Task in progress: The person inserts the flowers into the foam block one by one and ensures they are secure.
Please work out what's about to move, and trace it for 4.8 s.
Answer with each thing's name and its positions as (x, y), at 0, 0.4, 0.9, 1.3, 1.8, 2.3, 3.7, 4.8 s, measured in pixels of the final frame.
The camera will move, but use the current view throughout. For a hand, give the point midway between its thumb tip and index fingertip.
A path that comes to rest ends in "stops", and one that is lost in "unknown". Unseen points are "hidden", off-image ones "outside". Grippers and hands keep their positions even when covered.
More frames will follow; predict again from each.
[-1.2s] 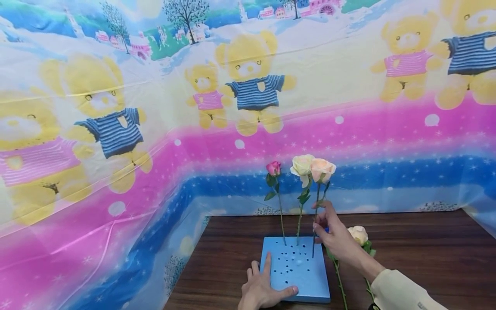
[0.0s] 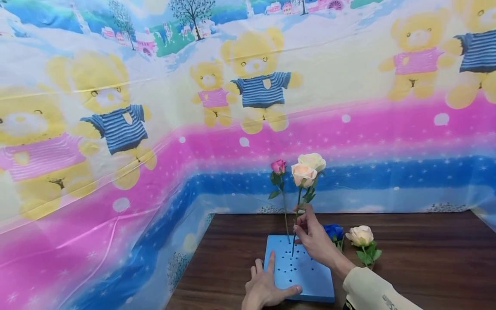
small peach rose: (298, 202) (295, 203) (290, 206) (288, 208) (286, 210) (286, 210) (286, 212) (294, 211)
right hand: (287, 215) (283, 216) (279, 218) (277, 219) (275, 221) (275, 222) (277, 222) (283, 222)

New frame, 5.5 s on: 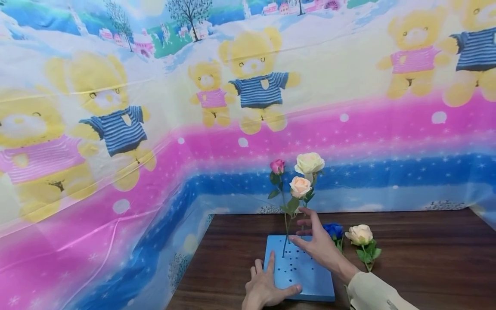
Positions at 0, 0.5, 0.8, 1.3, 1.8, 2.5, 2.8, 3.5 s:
right hand: (288, 218) (301, 215) (311, 214) (331, 216) (345, 215) (360, 218) (361, 220) (362, 234)

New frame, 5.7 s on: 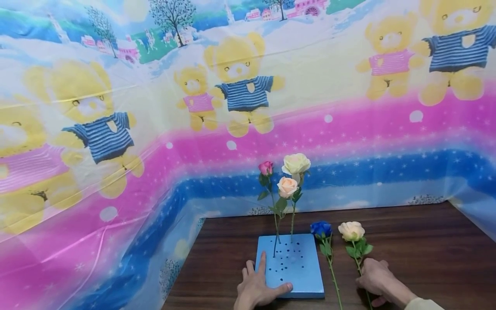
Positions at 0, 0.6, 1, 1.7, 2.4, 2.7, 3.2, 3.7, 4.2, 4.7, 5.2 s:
peach rose with loose petal: hidden hidden (363, 254) (366, 242) (364, 233) (364, 228) (366, 218) (372, 210) (377, 206) (375, 205) (365, 202)

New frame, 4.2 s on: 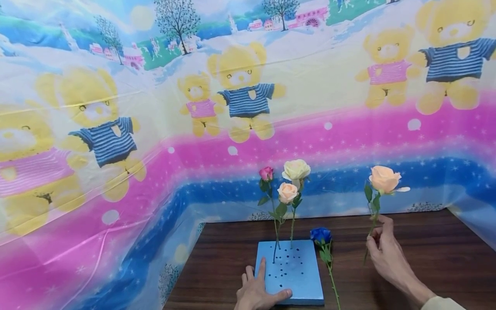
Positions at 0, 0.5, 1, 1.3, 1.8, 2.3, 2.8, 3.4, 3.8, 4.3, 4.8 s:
peach rose with loose petal: (376, 212) (374, 210) (365, 208) (357, 206) (346, 207) (332, 208) (320, 210) (309, 213) stops
right hand: (361, 222) (359, 220) (349, 218) (342, 217) (330, 218) (319, 220) (309, 223) (298, 225) (296, 225) stops

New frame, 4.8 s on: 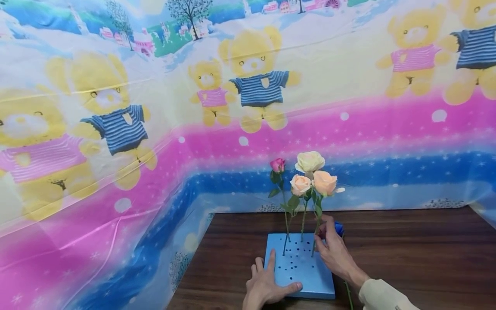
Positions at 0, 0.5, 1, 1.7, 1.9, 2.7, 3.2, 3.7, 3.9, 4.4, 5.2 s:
right hand: (307, 223) (307, 225) (307, 226) (312, 225) (314, 223) (321, 219) (332, 215) (343, 214) (344, 215) (340, 225) (332, 250)

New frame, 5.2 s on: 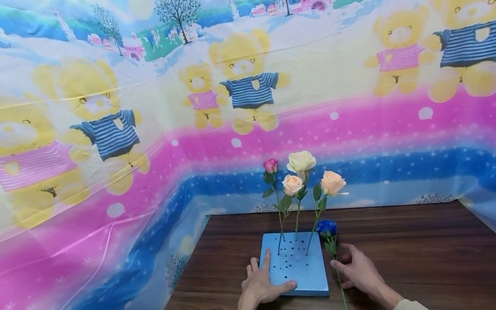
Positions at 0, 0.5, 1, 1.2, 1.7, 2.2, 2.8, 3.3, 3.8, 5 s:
blue rose: (334, 254) (334, 254) (334, 256) (335, 255) (337, 251) (342, 246) (349, 239) (364, 232) (369, 223) (372, 203)
right hand: (326, 248) (326, 259) (326, 260) (327, 260) (331, 253) (336, 248) (341, 238) (353, 231) (357, 221) (358, 201)

